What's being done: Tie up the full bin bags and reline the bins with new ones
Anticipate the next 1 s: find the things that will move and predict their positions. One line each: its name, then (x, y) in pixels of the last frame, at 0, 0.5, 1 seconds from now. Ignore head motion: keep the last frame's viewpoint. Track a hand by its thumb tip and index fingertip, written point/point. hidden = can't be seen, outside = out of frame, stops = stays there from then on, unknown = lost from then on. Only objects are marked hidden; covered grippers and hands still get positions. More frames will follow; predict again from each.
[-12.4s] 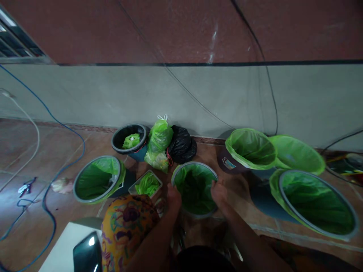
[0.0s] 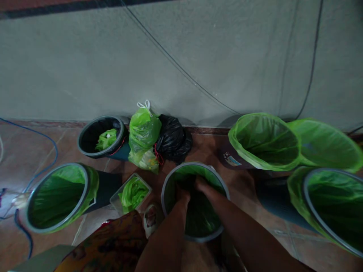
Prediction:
left hand: (186, 189)/(177, 182) (189, 199)/(189, 196) (191, 208)/(194, 203)

